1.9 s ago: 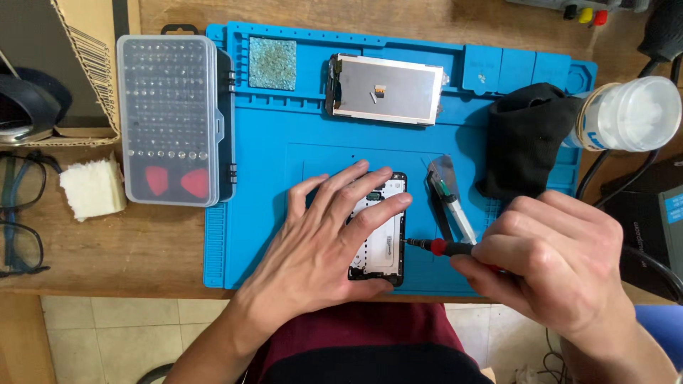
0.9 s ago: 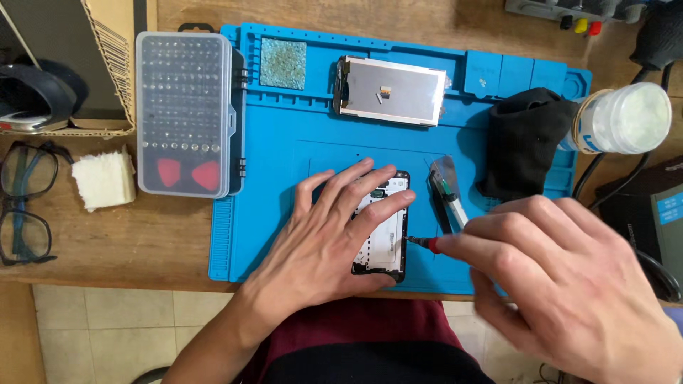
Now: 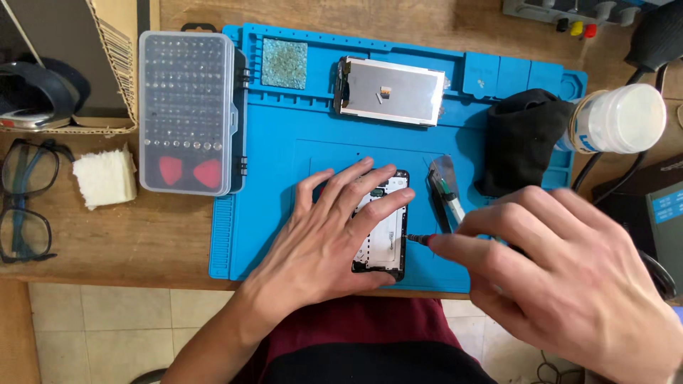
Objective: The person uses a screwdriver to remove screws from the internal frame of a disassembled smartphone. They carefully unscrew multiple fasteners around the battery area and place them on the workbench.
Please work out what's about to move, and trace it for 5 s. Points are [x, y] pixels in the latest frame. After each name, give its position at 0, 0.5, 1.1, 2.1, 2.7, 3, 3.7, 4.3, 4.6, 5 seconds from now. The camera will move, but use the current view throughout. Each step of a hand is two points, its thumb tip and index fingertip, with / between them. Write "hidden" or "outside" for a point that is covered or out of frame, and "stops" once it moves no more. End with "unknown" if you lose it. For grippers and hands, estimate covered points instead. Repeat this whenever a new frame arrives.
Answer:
red and black precision screwdriver: [454, 245] [456, 245] [459, 243] [465, 258] [469, 254] [464, 240] [479, 243] [480, 242] [484, 244] [476, 244]
right hand: [461, 264]/[431, 237] [445, 260]/[464, 244] [453, 249]/[476, 242] [467, 279]/[458, 248] [484, 257]/[468, 238] [468, 259]/[476, 235] [460, 282]/[490, 223] [461, 265]/[497, 240] [472, 264]/[497, 242] [488, 255]/[470, 238]

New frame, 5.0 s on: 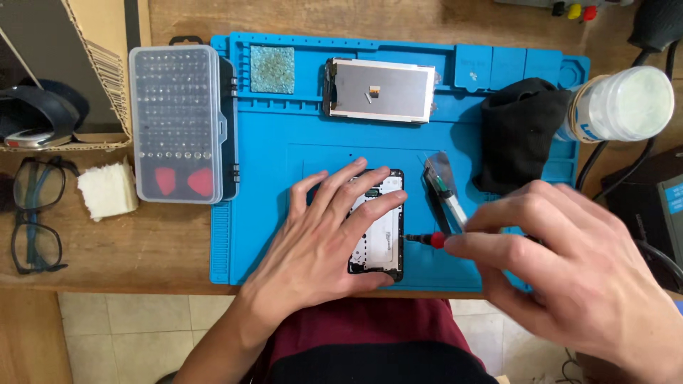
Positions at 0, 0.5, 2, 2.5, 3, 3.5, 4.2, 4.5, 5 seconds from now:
red and black precision screwdriver: [461, 243] [487, 230] [478, 223] [472, 242] [466, 246] [464, 246] [460, 245] [471, 246] [469, 254]
disassembled smartphone frame: [377, 225] [377, 224] [376, 225] [382, 228] [386, 226] [386, 226] [384, 225] [388, 229] [392, 230]
left hand: [392, 283]/[403, 194] [392, 281]/[400, 213] [369, 296]/[375, 185] [385, 309]/[378, 197] [386, 312]/[376, 195] [386, 309]/[375, 196] [385, 308]/[373, 200] [391, 312]/[378, 206] [391, 315]/[378, 208]
right hand: [474, 253]/[454, 237] [508, 229]/[520, 225] [493, 220]/[520, 219] [486, 255]/[513, 255] [478, 256]/[502, 260] [476, 255]/[499, 266] [470, 247]/[496, 266] [486, 255]/[500, 241] [481, 241]/[489, 239]

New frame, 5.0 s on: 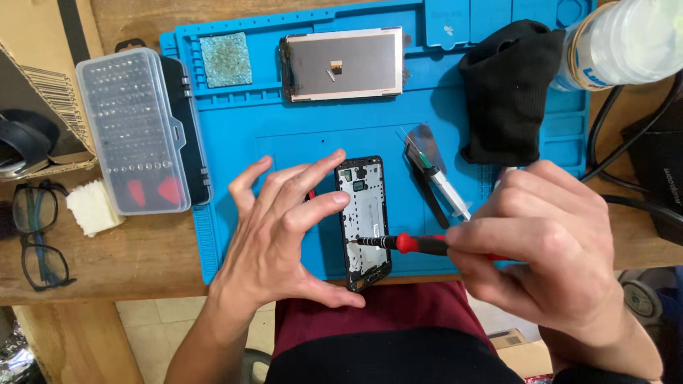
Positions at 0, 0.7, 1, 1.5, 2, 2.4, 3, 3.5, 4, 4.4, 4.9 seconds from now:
red and black precision screwdriver: [438, 245] [424, 253] [420, 250] [422, 251] [422, 258] [418, 256] [409, 257] [413, 253] [406, 260] [407, 246] [407, 248]
right hand: [451, 230]/[458, 227] [444, 271]/[446, 284] [441, 274]/[433, 255] [407, 314]/[437, 247] [444, 268]/[443, 257] [426, 276]/[436, 242] [436, 280]/[412, 257] [390, 305]/[429, 247] [427, 268]/[418, 249] [402, 277]/[424, 236] [414, 262]/[423, 241]

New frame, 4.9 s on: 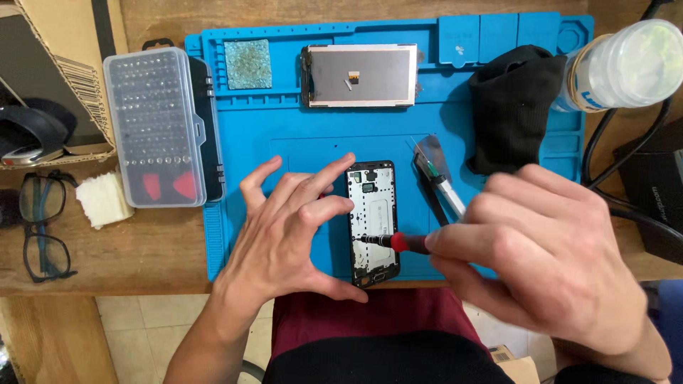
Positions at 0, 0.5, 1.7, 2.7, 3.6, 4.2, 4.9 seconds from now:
red and black precision screwdriver: [424, 244] [435, 241] [424, 248] [431, 249] [423, 242] [435, 238] [437, 219]
right hand: [431, 258]/[440, 237] [423, 300]/[455, 226] [417, 293]/[432, 240] [453, 260]/[450, 267] [441, 257]/[432, 237] [456, 250]/[454, 265] [448, 215]/[462, 213]

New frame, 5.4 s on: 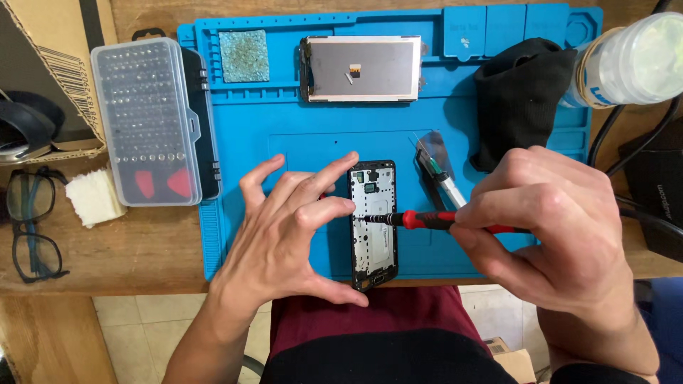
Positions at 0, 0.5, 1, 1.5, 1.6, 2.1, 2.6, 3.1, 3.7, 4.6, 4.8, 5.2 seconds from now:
red and black precision screwdriver: [443, 221] [443, 220] [442, 222] [434, 230] [428, 232] [432, 226] [424, 227] [360, 227] [357, 235] [353, 248] [372, 251] [360, 247]
left hand: [375, 310]/[349, 208] [375, 310]/[349, 207] [375, 309]/[348, 208] [376, 312]/[346, 214] [375, 311]/[346, 212] [376, 314]/[349, 212] [375, 314]/[350, 213] [366, 299]/[351, 206] [332, 256]/[343, 236] [373, 276]/[336, 268] [351, 274]/[354, 273] [350, 276]/[337, 275]
right hand: [454, 219]/[468, 213] [454, 217]/[465, 215] [449, 220]/[462, 212] [441, 236]/[442, 213] [453, 229]/[438, 234] [440, 229]/[436, 202] [420, 269]/[440, 211] [371, 237]/[398, 233] [352, 272]/[271, 254] [433, 275]/[419, 236] [432, 266]/[423, 232] [423, 264]/[420, 232]

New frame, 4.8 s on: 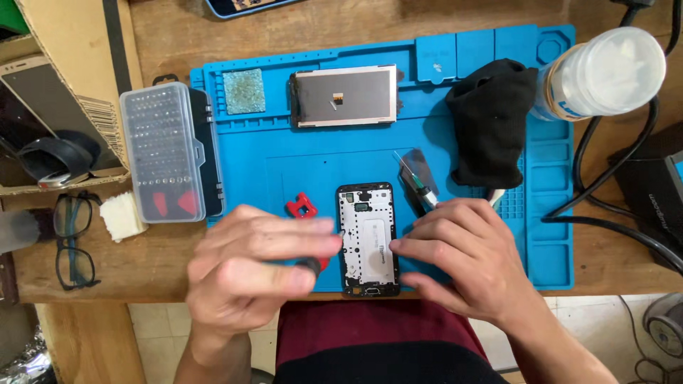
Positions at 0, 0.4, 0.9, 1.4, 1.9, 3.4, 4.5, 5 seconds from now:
red and black precision screwdriver: [320, 259] [316, 256] [302, 248] [318, 255] [313, 245] [313, 252] [301, 252] [314, 252]
left hand: [299, 279]/[305, 278] [307, 282]/[291, 280] [323, 265]/[265, 271] [302, 292]/[296, 268] [317, 256]/[302, 261] [318, 267]/[293, 268] [331, 257]/[268, 285] [305, 276]/[295, 269]

